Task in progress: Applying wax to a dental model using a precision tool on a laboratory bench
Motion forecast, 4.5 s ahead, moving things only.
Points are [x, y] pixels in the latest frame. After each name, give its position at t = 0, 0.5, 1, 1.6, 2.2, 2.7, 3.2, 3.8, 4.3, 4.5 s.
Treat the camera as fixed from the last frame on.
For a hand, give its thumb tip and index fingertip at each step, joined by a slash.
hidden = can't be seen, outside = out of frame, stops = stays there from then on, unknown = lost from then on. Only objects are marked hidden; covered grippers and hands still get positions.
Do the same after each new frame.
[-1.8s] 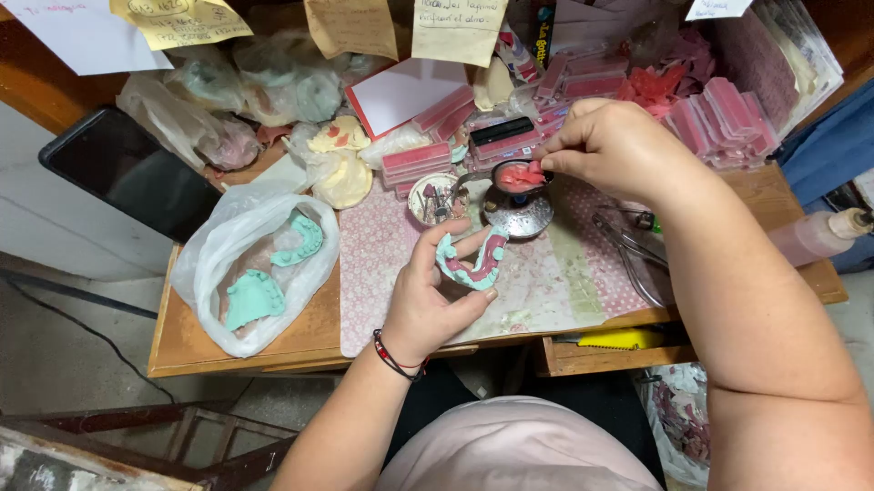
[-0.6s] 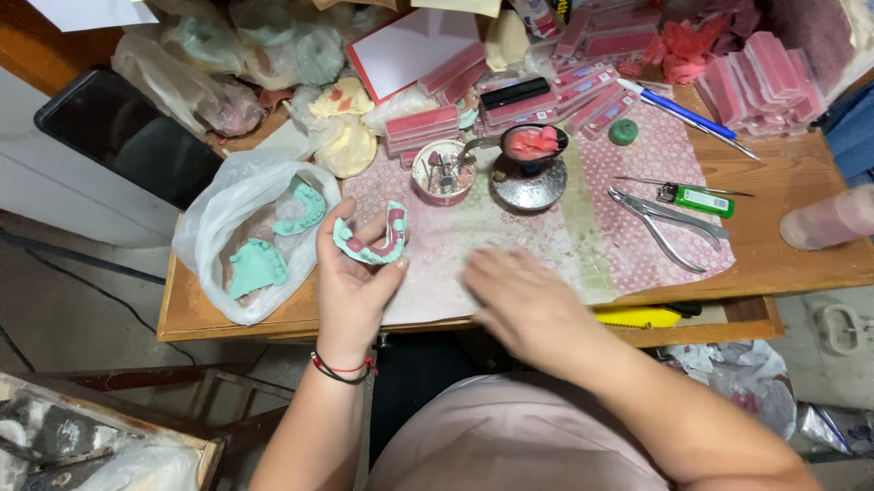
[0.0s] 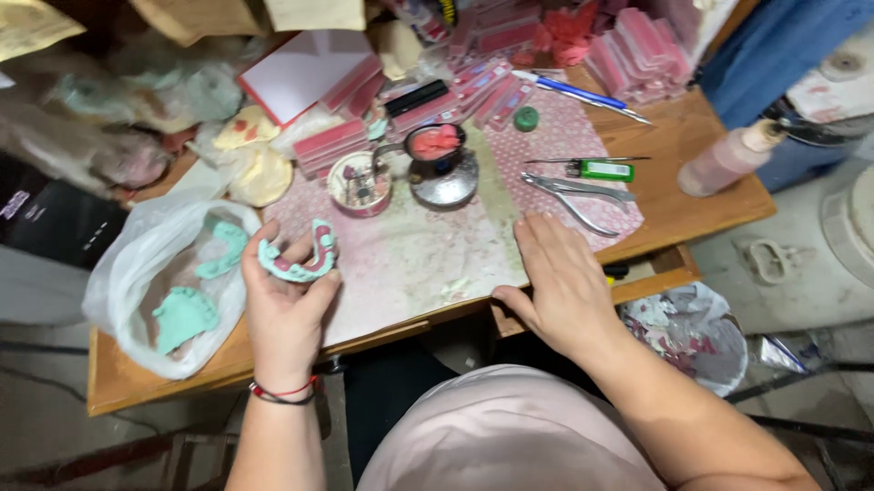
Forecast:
teal dental model with dark pink wax: [299, 261] [318, 259] [313, 265] [313, 267] [314, 268] [314, 273] [313, 273] [315, 274] [311, 273] [309, 263]
metal wax spatula: hidden hidden hidden hidden hidden hidden hidden hidden [589, 103] [586, 171]
metal pliers: [574, 196] [574, 196] [574, 196] [574, 196] [574, 196] [562, 158] [556, 140] stops
blue and white pen: [571, 90] [571, 90] [571, 90] [571, 90] [571, 90] [571, 90] [538, 83] [547, 78] [560, 70] [560, 70]
translucent pink plastic bottle: [725, 160] [725, 160] [725, 160] [702, 137] stops
left hand: [338, 276]/[274, 227] [352, 276]/[301, 231] [348, 281]/[294, 237] [347, 284]/[287, 236] [347, 285]/[290, 239] [347, 292]/[289, 240] [347, 293]/[290, 242] [347, 294]/[292, 242] [344, 291]/[287, 243] [346, 286]/[285, 231]
right hand: [494, 292]/[521, 222] [582, 292]/[602, 233] [828, 221]/[835, 218] [668, 174]/[710, 131] [672, 200]/[673, 198] [575, 180]/[574, 167] [570, 104]/[566, 97] [575, 88]/[565, 76] [596, 126]/[580, 96] [577, 179]/[566, 159]

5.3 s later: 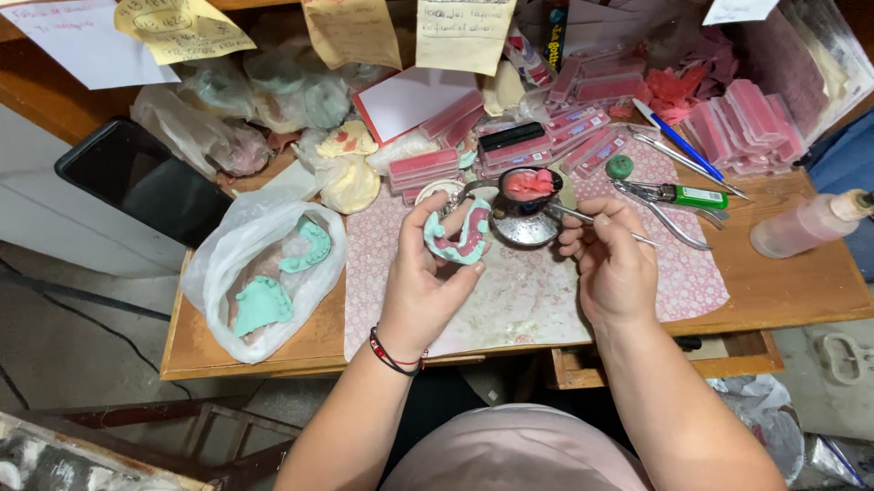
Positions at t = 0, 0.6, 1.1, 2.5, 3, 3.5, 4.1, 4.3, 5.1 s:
teal dental model with dark pink wax: [459, 239] [469, 253] [479, 252] [481, 268] [485, 274] [485, 274] [485, 271] [485, 271] [484, 284]
metal wax spatula: [601, 225] [591, 215] [593, 207] [618, 231] [626, 251] stops
thin pointed metal carver: [687, 209] [687, 209] [687, 209] [687, 209] [687, 209] [687, 209] [687, 209] [609, 231] [677, 270]
green lighter: [695, 196] [695, 196] [695, 196] [695, 196] [703, 205] [710, 214] hidden hidden [693, 188]
left hand: [480, 270]/[441, 199] [484, 284]/[445, 227] [490, 289]/[463, 222] [492, 303]/[464, 227] [497, 311]/[474, 234] [494, 309]/[473, 236] [494, 304]/[474, 239] [495, 305]/[476, 238] [497, 318]/[468, 245]
right hand: [600, 220]/[584, 207] [599, 221]/[588, 211] [601, 220]/[590, 210] [600, 253]/[591, 236] [688, 182]/[686, 174] [690, 184]/[665, 187] [695, 184]/[689, 174] [644, 223]/[618, 217] [605, 258]/[607, 244]

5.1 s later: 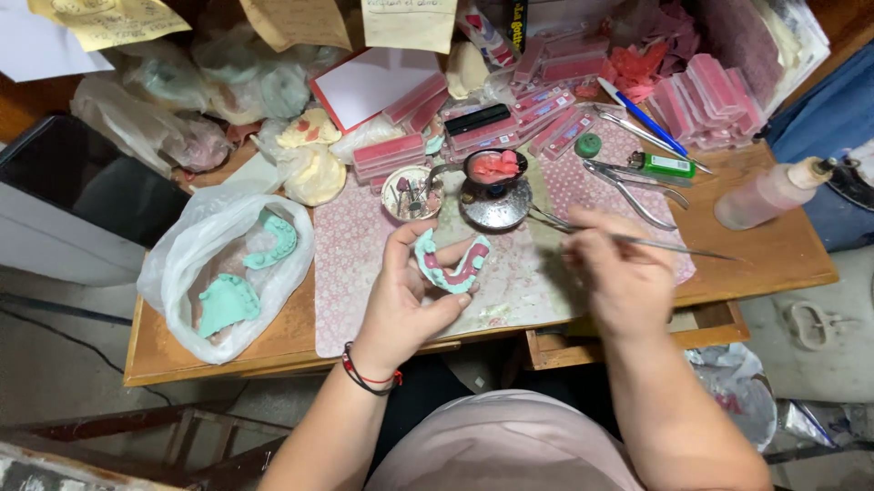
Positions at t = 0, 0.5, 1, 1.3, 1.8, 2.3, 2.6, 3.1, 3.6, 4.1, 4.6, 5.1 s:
thin pointed metal carver: [642, 243] [573, 226] stops
right hand: [572, 235]/[574, 221] [553, 210]/[543, 203] [560, 210]/[543, 201] [561, 211]/[545, 202] [563, 213]/[547, 203] [564, 213]/[548, 204] [563, 213]/[548, 204] stops

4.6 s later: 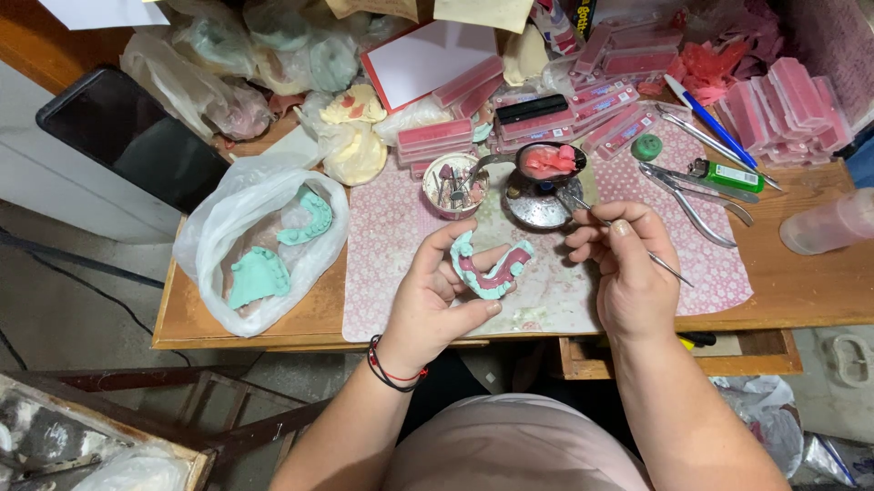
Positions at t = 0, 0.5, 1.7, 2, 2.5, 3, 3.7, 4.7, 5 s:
teal dental model with dark pink wax: [489, 271] [487, 270] [476, 265] [472, 265] [491, 280] [495, 292] [499, 303] [498, 299] [492, 290]
thin pointed metal carver: [630, 241] [629, 241] [578, 314] [579, 332] [583, 319] [565, 308] [562, 316] [599, 306] [712, 232]
left hand: [499, 311]/[471, 226] [498, 308]/[467, 225] [492, 301]/[455, 225] [487, 300]/[447, 228] [494, 318]/[476, 226] [491, 332]/[492, 240] [491, 344]/[508, 254] [488, 338]/[502, 249] [492, 325]/[484, 246]
right hand: [616, 224]/[598, 211] [613, 228]/[597, 216] [575, 307]/[551, 297] [575, 334]/[550, 321] [573, 313]/[567, 305] [586, 317]/[556, 300] [577, 316]/[552, 310] [617, 306]/[583, 302] [732, 315]/[709, 227]

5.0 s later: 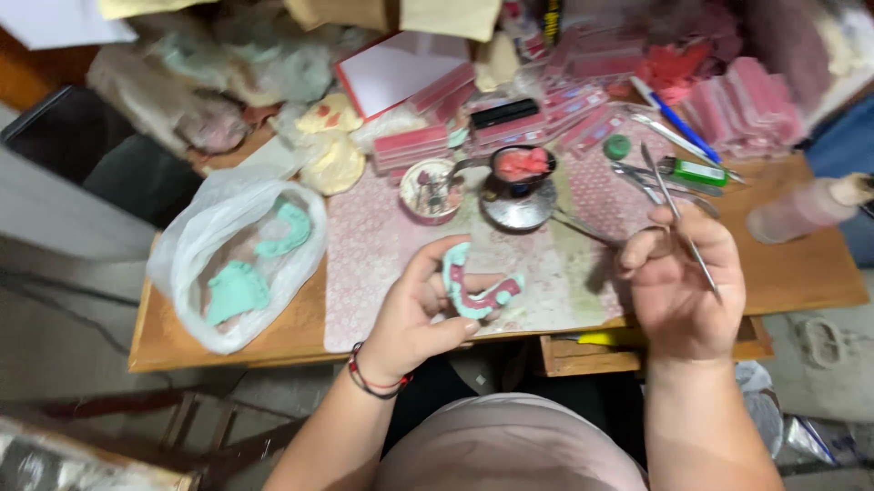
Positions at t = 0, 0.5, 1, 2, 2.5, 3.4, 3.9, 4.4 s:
teal dental model with dark pink wax: [477, 291] [481, 286] [476, 281] [379, 241] [444, 217] [465, 233] [468, 230] [464, 226]
metal wax spatula: [584, 229] [584, 229] [584, 229] [633, 222] [596, 202] stops
thin pointed metal carver: [681, 225] [740, 197] [698, 200] [685, 190] stops
left hand: [479, 326]/[467, 247] [484, 323]/[468, 244] [482, 314]/[461, 239] [417, 268]/[354, 213] [470, 245]/[414, 188] [484, 265]/[444, 205] [484, 263]/[449, 192] [472, 261]/[437, 190]
right hand: [708, 304]/[683, 220] [723, 209]/[720, 200] [695, 209]/[685, 198] [638, 211]/[642, 205] [600, 193]/[584, 190] [610, 193]/[587, 188] stops

